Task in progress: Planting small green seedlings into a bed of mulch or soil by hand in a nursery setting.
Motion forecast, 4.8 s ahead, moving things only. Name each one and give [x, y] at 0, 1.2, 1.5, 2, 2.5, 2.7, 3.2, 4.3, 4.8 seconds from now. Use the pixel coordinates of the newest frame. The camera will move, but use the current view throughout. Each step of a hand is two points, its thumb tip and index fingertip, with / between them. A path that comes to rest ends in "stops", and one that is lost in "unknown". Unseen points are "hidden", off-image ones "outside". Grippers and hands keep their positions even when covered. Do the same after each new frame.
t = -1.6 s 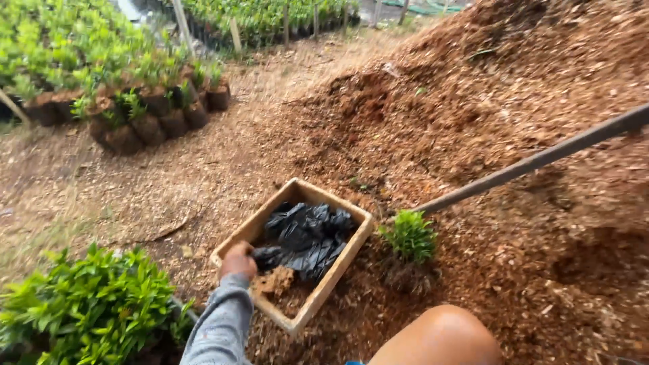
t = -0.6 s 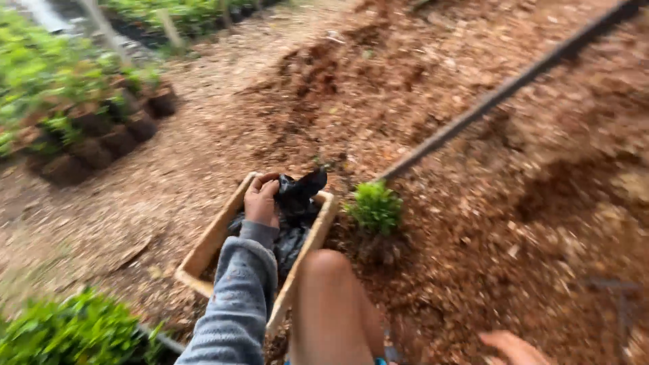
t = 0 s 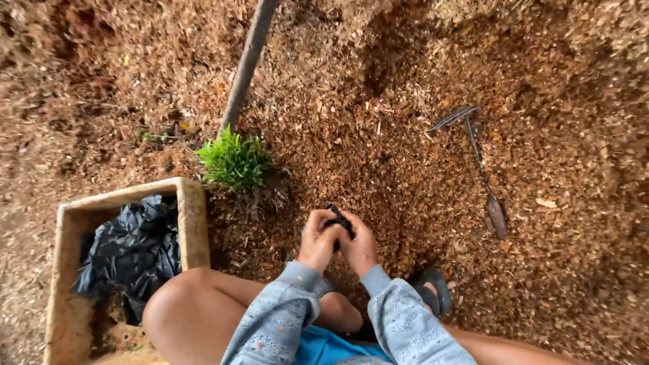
black plastic planting bag: [339, 222] [329, 219] [331, 231] [333, 233] [342, 234] [334, 229] [331, 231] [335, 235] [340, 236]
left hand: [340, 229]/[336, 218] [340, 232]/[338, 231] [314, 232]/[315, 235] [319, 245]/[318, 231] [332, 245]/[326, 231] [331, 250]/[329, 229] [327, 254]/[326, 226] [332, 248]/[328, 224] [332, 239]/[322, 217]
right hand: [338, 225]/[339, 211] [354, 218]/[346, 211] [338, 202]/[336, 178] [388, 278]/[376, 248] [367, 233]/[380, 217] [343, 232]/[346, 216] [337, 186]/[323, 168] [353, 254]/[342, 240] [368, 274]/[382, 248]

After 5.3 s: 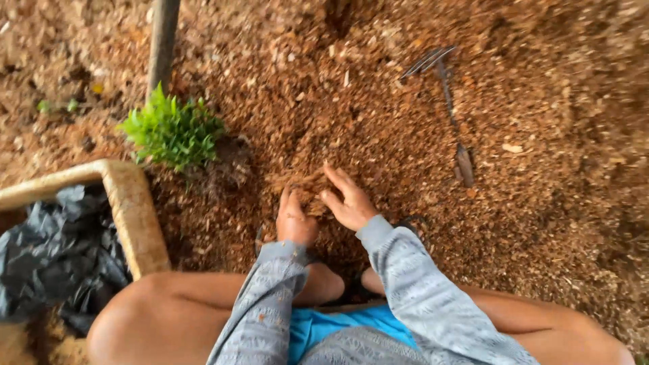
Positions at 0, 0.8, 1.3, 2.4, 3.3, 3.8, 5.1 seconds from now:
left hand: [307, 218]/[298, 194] [290, 204]/[294, 197] [303, 208]/[304, 200] [303, 216]/[298, 207] [305, 210]/[304, 210] [315, 211]/[308, 205] [289, 206]/[291, 205]
right hand: [329, 193]/[327, 168] [342, 188]/[305, 170] [331, 221]/[335, 210] [438, 204]/[455, 204] [343, 235]/[334, 224] [357, 224]/[348, 206] [332, 211]/[307, 192]

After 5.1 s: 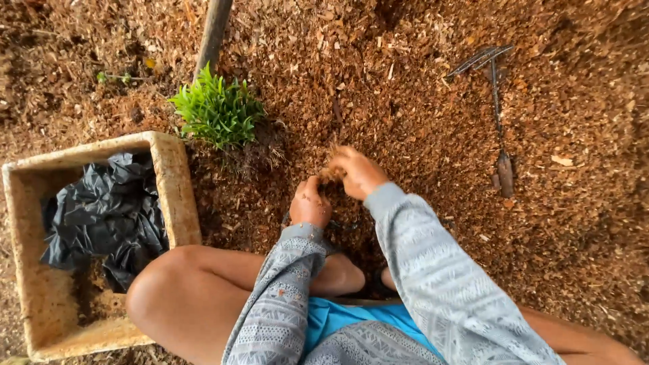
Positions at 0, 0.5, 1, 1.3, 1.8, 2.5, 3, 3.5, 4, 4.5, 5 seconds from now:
black plastic planting bag: hidden [343, 200] [340, 212] [344, 210] [343, 212] [342, 215] [347, 209] [351, 202] [351, 204] stops
left hand: [318, 192]/[321, 191] [333, 191]/[334, 191] [321, 192]/[318, 183] [327, 191]/[325, 194] [332, 190]/[333, 186] [331, 189]/[326, 191] [332, 203]/[329, 197] [332, 191]/[330, 193] [326, 197]/[320, 186] [329, 197]/[328, 189] [329, 196]/[328, 184]
right hand: [360, 201]/[337, 180] [375, 213]/[369, 193] [371, 238]/[373, 206] [360, 217]/[356, 188] [385, 62]/[393, 25] [378, 192]/[374, 168] [367, 228]/[362, 220] [381, 218]/[381, 196] [375, 196]/[355, 169] [353, 215]/[347, 198] [376, 227]/[374, 203]

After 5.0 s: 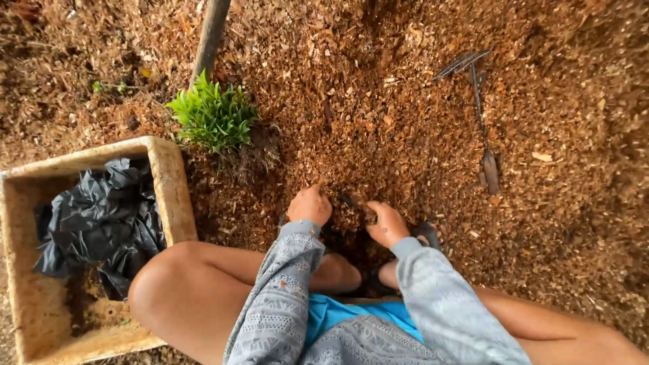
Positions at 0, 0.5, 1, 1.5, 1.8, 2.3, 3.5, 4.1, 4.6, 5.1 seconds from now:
left hand: [323, 199]/[321, 188] [324, 202]/[327, 191] [327, 202]/[330, 193] [322, 199]/[319, 196] [326, 201]/[324, 193] [320, 203]/[319, 195] [323, 197]/[323, 199] [316, 196]/[315, 200] [323, 198]/[323, 198] [320, 199]/[318, 195]
right hand: [370, 229]/[367, 206] [358, 189]/[325, 169] [356, 216]/[345, 202] [369, 247]/[382, 214] [362, 224]/[358, 197] [353, 200]/[344, 174] [372, 216]/[357, 199] [352, 178]/[321, 175] [357, 233]/[341, 220] [371, 229]/[369, 205]

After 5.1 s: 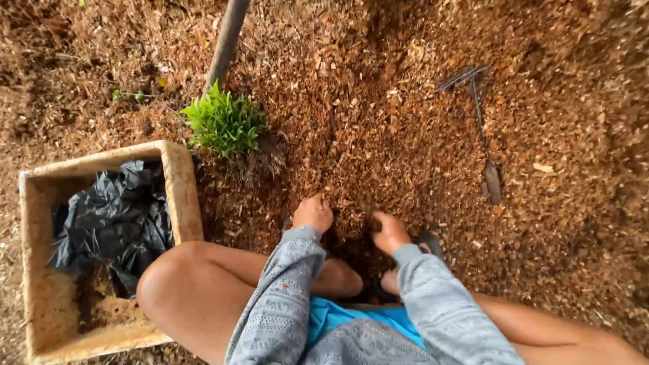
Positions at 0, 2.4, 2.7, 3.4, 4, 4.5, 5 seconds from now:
black plastic planting bag: [346, 223] hidden hidden [338, 210] [339, 219] [341, 226] [316, 202]

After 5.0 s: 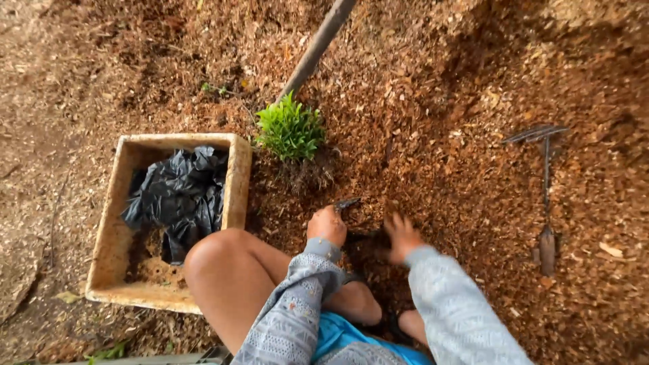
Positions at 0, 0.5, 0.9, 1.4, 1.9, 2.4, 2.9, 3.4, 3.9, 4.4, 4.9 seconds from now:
black plastic planting bag: [352, 219] [382, 227] [390, 230] [388, 232] stops
single green seedling: hidden hidden hidden hidden hidden hidden hidden [322, 137] [409, 118] [475, 169] [448, 167]
left hand: [337, 218]/[336, 220] [374, 217]/[367, 214] [388, 225]/[378, 214] [380, 223]/[375, 218] [354, 197]/[345, 192] [303, 186]/[298, 180] [313, 180]/[306, 161] [309, 178]/[303, 161] [331, 176]/[319, 159] [410, 199]/[402, 181] [434, 203]/[424, 194]
right hand: [374, 250]/[385, 215] [403, 228]/[401, 213] [403, 240]/[409, 217] [405, 231]/[408, 226] [389, 239]/[388, 239] [307, 178]/[314, 154] [318, 167]/[317, 155] [326, 163]/[333, 153] [374, 139]/[367, 139] [445, 164]/[436, 189] [427, 187]/[428, 186]

